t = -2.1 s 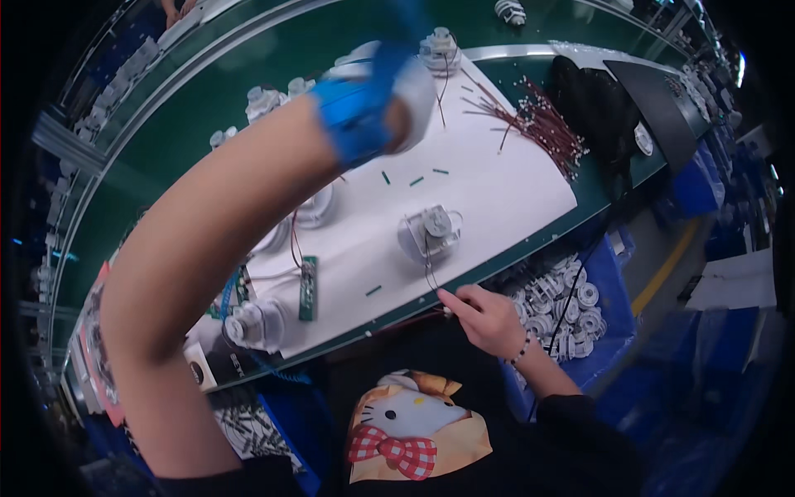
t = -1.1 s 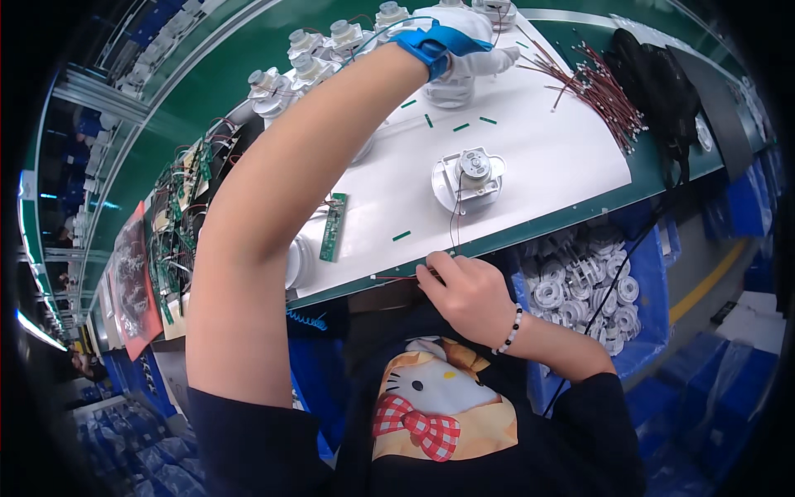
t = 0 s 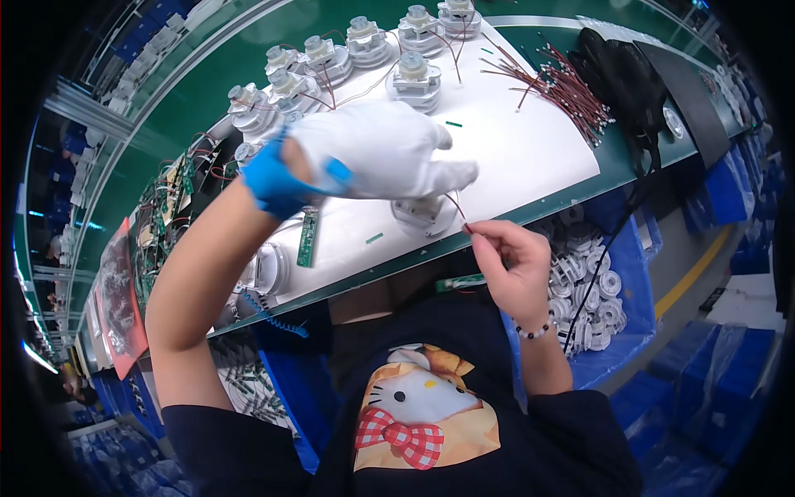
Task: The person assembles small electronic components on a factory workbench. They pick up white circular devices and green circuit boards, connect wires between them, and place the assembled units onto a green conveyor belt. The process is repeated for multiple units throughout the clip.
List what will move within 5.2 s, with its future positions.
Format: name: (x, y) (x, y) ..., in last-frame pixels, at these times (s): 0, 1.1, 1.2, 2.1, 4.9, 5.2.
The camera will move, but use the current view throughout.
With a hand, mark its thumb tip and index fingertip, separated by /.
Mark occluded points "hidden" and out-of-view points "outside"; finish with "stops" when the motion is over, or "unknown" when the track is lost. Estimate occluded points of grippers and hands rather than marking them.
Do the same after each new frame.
white round motor unit with circuit boards: (424, 205) (438, 195) (439, 194) (439, 185) hidden (193, 36)
white round motor unit with circuit boards: (263, 271) (263, 271) (263, 271) hidden hidden (170, 83)
left hand: (451, 171)/(427, 159) (429, 208)/(453, 182) (428, 208)/(452, 183) (442, 203)/(454, 182) unknown
right hand: (476, 241)/(472, 228) (447, 220)/(437, 225) (445, 220)/(435, 226) (451, 208)/(443, 213) unknown

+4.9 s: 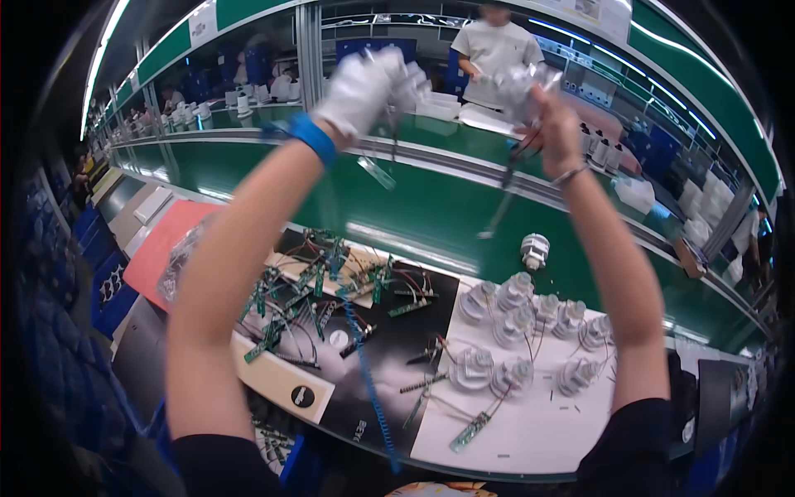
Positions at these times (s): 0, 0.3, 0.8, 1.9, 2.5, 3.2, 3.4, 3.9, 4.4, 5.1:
white round motor unit with circuit boards: (524, 91) (471, 181) (446, 209) (380, 212) stops
white round motor unit with circuit boards: (400, 84) (420, 187) (422, 210) (356, 219) stops
white round motor unit with circuit boards: (512, 376) (512, 376) (512, 376) (628, 266) (612, 244) (598, 280) stops
white round motor unit with circuit boards: (473, 369) (473, 369) (473, 369) (467, 166) (572, 226) (537, 246) stops
white round motor unit: (534, 251) (534, 251) (534, 251) (534, 251) (534, 251) (534, 251) (430, 229) (470, 164) (462, 406) (488, 412)
left hand: (397, 87)/(389, 81) (429, 184)/(416, 174) (429, 207)/(415, 198) (471, 220)/(459, 189) (573, 221)/(564, 212) (559, 232)/(546, 215) (454, 231)/(436, 208) (497, 158)/(493, 161) (500, 389)/(462, 401) (482, 422)/(499, 399)
right hand: (535, 91)/(525, 101) (463, 182)/(479, 178) (443, 227)/(461, 216) (633, 267)/(627, 214) (606, 246)/(616, 228) (615, 283)/(630, 252) (622, 286)/(632, 254) (635, 321)/(657, 278) (602, 419)/(605, 416) (610, 392)/(611, 393)

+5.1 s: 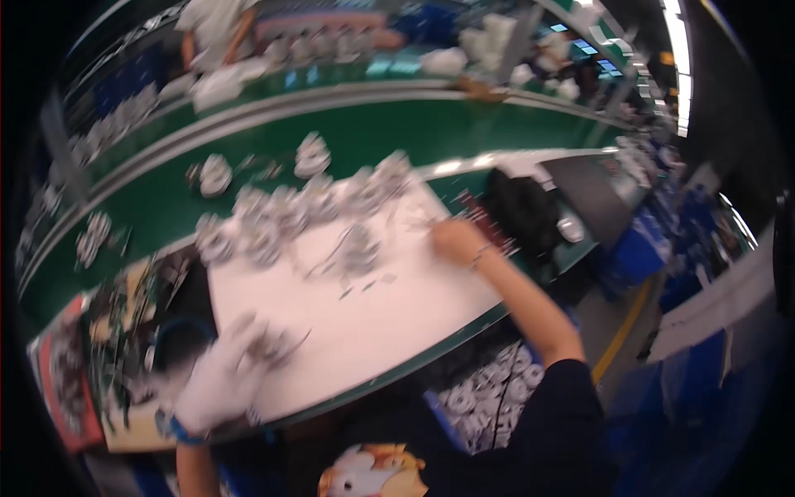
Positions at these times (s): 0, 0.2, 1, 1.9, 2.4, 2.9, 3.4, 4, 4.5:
red and black connector wire: hidden (460, 231) (351, 349) (293, 356) (293, 352) (316, 360) (328, 346) (317, 367) (298, 372)
wired pair of green circuit boards: hidden hidden hidden hidden hidden hidden (155, 345) (194, 358) (240, 392)
left hand: (263, 364)/(262, 330) (256, 362)/(241, 329) (259, 344)/(255, 329) (278, 361)/(266, 321) (284, 361)/(270, 323) outside/(131, 449) (164, 345)/(159, 344) (200, 370)/(190, 368) (241, 411)/(239, 402)
right hand: (437, 241)/(440, 240) (462, 216)/(462, 211) (348, 349)/(350, 349) (292, 357)/(294, 360) (289, 355)/(289, 359) (318, 353)/(314, 344) (350, 363)/(351, 360) (336, 402)/(326, 400) (298, 411)/(295, 407)

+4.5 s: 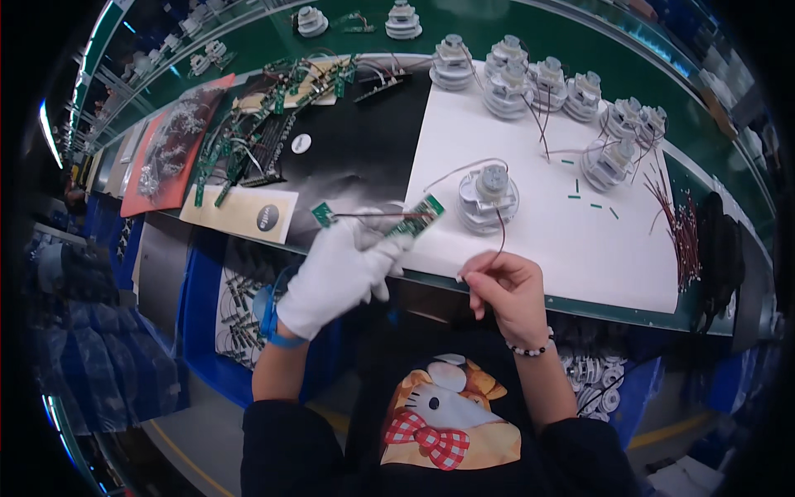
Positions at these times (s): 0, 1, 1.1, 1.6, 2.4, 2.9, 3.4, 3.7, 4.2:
red and black connector wire: (501, 239) (497, 241) (497, 241) (502, 244) (510, 246) (513, 248) (513, 249) (519, 248) (516, 255)
wired pair of green circuit boards: (412, 221) (439, 265) (441, 264) (451, 262) (458, 261) (462, 263) (462, 265) (474, 263) (474, 269)
left hand: (401, 241)/(398, 231) (427, 283)/(435, 275) (429, 280)/(437, 274) (433, 289)/(440, 275) (439, 286)/(444, 271) (442, 294)/(441, 278) (448, 297)/(450, 282) (447, 289)/(452, 281) (446, 304)/(450, 291)
right hand: (467, 279)/(466, 273) (464, 270)/(468, 267) (466, 269)/(472, 268) (473, 270)/(478, 268) (479, 265)/(488, 265) (482, 268)/(492, 269) (483, 269)/(490, 269) (483, 278)/(492, 263) (485, 284)/(476, 256)

